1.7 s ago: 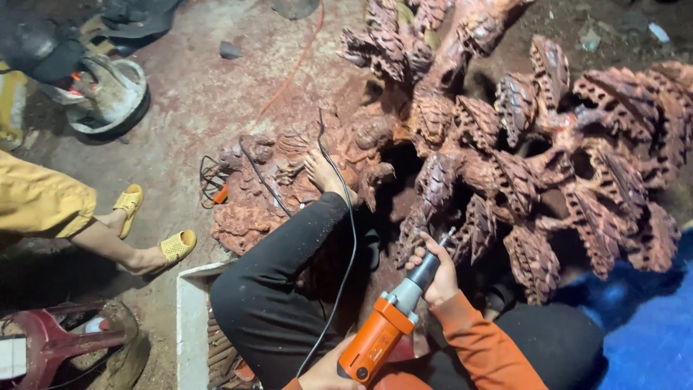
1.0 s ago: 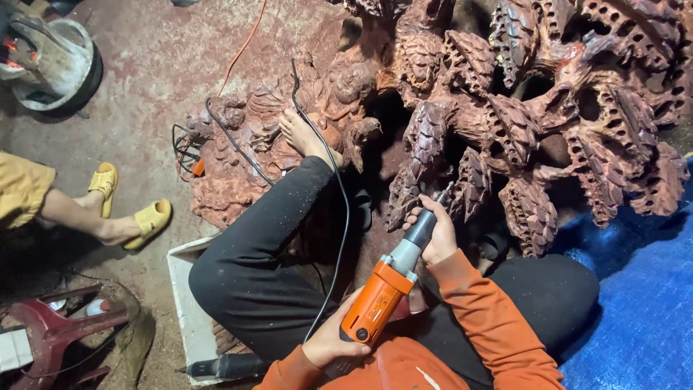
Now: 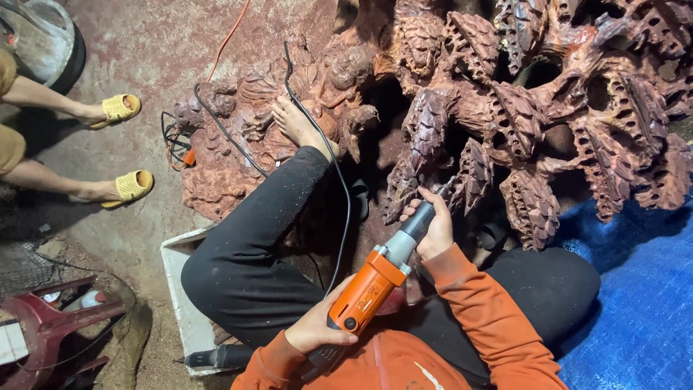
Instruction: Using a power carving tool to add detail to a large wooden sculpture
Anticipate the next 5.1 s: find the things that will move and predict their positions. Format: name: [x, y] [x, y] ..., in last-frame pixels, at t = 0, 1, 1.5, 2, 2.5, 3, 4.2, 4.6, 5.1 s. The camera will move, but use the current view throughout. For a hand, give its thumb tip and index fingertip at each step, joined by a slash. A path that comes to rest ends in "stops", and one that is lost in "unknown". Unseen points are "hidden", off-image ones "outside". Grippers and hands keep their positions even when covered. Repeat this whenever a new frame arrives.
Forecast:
orange and grey power carving tool: [386, 271] [381, 273] [391, 266] [391, 261] [385, 276] [385, 273] [396, 256] [404, 260] [403, 256]
left hand: [354, 342]/[361, 279] [346, 343]/[359, 285] [347, 339]/[365, 279] [348, 336]/[367, 277] [354, 344]/[366, 284] [361, 344]/[364, 281] [369, 341]/[362, 264] [389, 359]/[373, 269] [383, 347]/[368, 263]
right hand: [427, 194]/[421, 187] [424, 195]/[421, 194] [442, 189]/[431, 192] [434, 185]/[430, 191] [425, 198]/[420, 196] [420, 202]/[422, 190] [436, 190]/[433, 188] stops

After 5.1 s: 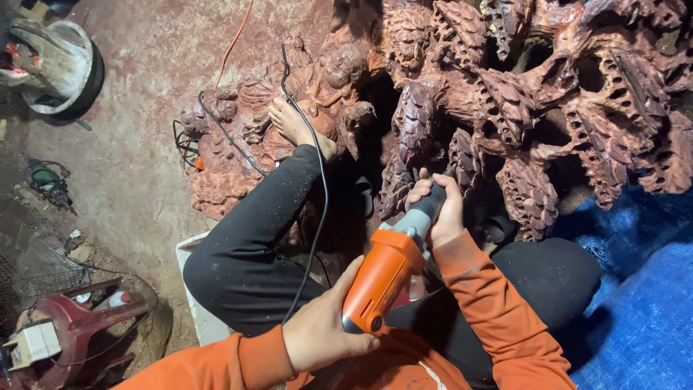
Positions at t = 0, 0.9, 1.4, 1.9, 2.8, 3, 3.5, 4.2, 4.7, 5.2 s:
orange and grey power carving tool: [396, 250] [381, 262] [377, 269] [388, 283] [389, 282] [389, 282] [387, 283] [389, 278] [385, 284] [393, 283]
left hand: [368, 345]/[358, 259] [338, 336]/[348, 265] [332, 344]/[344, 270] [358, 366]/[353, 287] [364, 368]/[356, 288] [364, 368]/[355, 288] [363, 368]/[353, 289] [364, 362]/[355, 284] [363, 369]/[352, 290] [366, 367]/[359, 292]
right hand: [436, 178]/[428, 172] [435, 190]/[430, 179] [432, 199]/[430, 186] [430, 206]/[423, 191] [426, 202]/[417, 190] [426, 201]/[417, 188] [423, 206]/[416, 191] [424, 200]/[415, 185] [423, 207]/[418, 187] [431, 207]/[420, 196]

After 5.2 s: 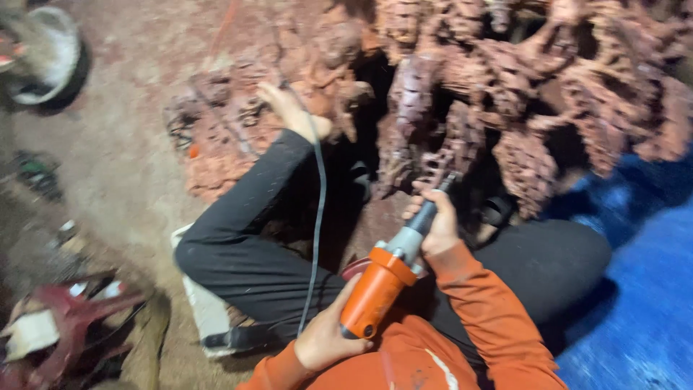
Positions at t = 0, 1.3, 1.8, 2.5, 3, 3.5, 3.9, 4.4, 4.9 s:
orange and grey power carving tool: [392, 268] [370, 266] [382, 249] [383, 239] [385, 236] [387, 240] [389, 243] [385, 246] [381, 252]
left hand: [367, 347]/[358, 276] [350, 348]/[343, 276] unknown
right hand: [428, 194]/[417, 183] [401, 186]/[401, 173] [413, 169]/[416, 159] [428, 167]/[428, 155] [427, 170]/[427, 158] [427, 168]/[426, 155] [428, 166]/[427, 155] [426, 169]/[422, 159] [420, 176]/[418, 172]

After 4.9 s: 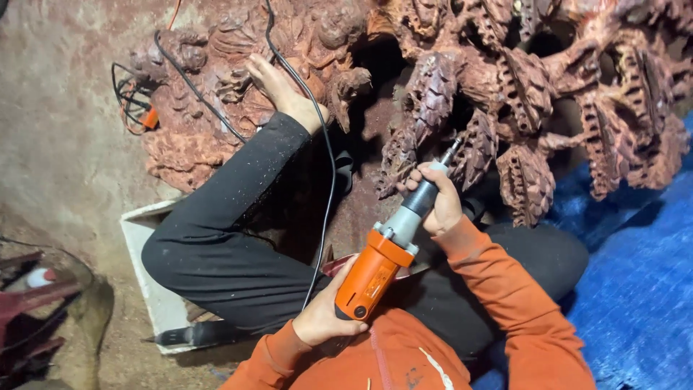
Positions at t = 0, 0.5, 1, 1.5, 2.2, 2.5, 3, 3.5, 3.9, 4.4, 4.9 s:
left hand: [364, 330]/[362, 257] [363, 320]/[366, 250] [366, 316]/[367, 249] [364, 318]/[365, 249] [366, 317]/[364, 251] [366, 317]/[366, 251] [364, 319]/[364, 250] stops

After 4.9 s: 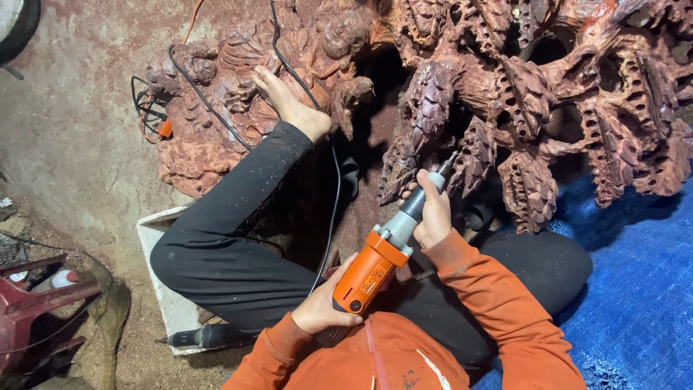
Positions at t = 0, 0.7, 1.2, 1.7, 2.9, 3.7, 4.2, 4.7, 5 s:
orange and grey power carving tool: [386, 250] [385, 251] [384, 252] [384, 253] [381, 236] [375, 238] [375, 240] [379, 242] [381, 245]
left hand: [359, 324]/[357, 256] [356, 325]/[354, 257] [355, 327]/[351, 258] [352, 329]/[351, 258] [337, 310]/[346, 236] [343, 307]/[344, 235] [345, 301]/[348, 233] [350, 305]/[352, 235] [354, 311]/[355, 239]

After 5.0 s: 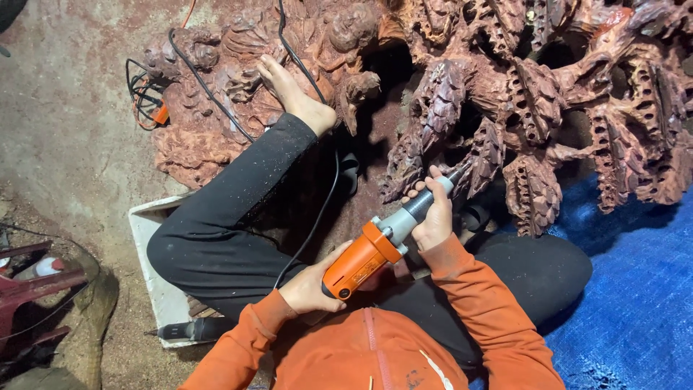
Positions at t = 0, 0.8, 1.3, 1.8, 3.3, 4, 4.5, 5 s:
orange and grey power carving tool: [381, 244] [381, 240] [382, 252] [383, 254] [383, 248] [384, 260] stops
left hand: [353, 309]/[356, 236] [350, 308]/[353, 235] [349, 321]/[352, 254] [350, 323]/[354, 257] [337, 333]/[347, 248] [349, 331]/[357, 264] [351, 327]/[354, 259] [345, 325]/[352, 261]
right hand: [429, 180]/[433, 168] [433, 178]/[437, 164] [426, 188]/[425, 173] [424, 189]/[424, 173] [432, 184]/[426, 176] [428, 189]/[425, 181] [431, 183]/[429, 178] [430, 187]/[431, 177]

